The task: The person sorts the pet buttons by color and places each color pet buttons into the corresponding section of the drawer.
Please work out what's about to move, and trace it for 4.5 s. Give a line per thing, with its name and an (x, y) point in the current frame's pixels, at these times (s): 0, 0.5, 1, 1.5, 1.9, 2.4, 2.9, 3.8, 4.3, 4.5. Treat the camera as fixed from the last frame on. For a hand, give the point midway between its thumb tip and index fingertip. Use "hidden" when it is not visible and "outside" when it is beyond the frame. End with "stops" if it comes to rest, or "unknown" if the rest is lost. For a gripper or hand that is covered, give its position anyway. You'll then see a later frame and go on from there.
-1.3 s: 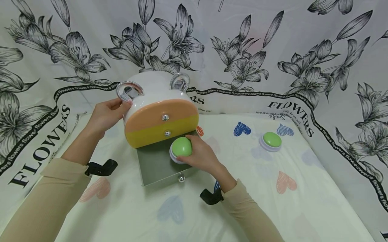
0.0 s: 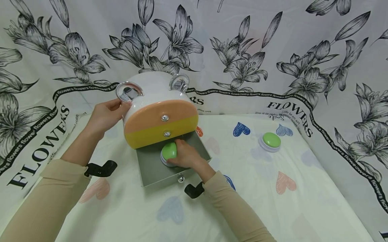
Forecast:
green pet button: (270, 141) (270, 141) (270, 141) (270, 141) (270, 141) (270, 141) (269, 140) (229, 134) (203, 143) (196, 147)
right hand: (166, 152) (177, 146) (214, 131) (252, 126) (267, 130) (271, 139) (269, 139) (227, 133) (201, 142) (192, 146)

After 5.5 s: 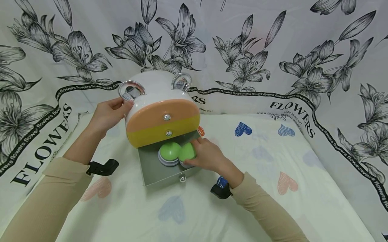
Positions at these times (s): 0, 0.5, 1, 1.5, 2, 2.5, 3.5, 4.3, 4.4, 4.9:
green pet button: (170, 153) (170, 153) (170, 153) (170, 153) (170, 153) (170, 153) (170, 153) (162, 142) (161, 142) hidden
green pet button: (187, 154) (183, 159) (182, 160) (182, 160) (184, 160) (184, 160) (184, 160) (180, 150) (180, 148) (176, 141)
gray-green drawer with silver knob: (174, 161) (174, 161) (174, 161) (174, 161) (174, 161) (174, 161) (174, 162) (171, 154) (171, 153) (169, 147)
right hand: (182, 154) (179, 158) (178, 159) (176, 157) (178, 152) (183, 172) (178, 180) (175, 167) (174, 166) (170, 156)

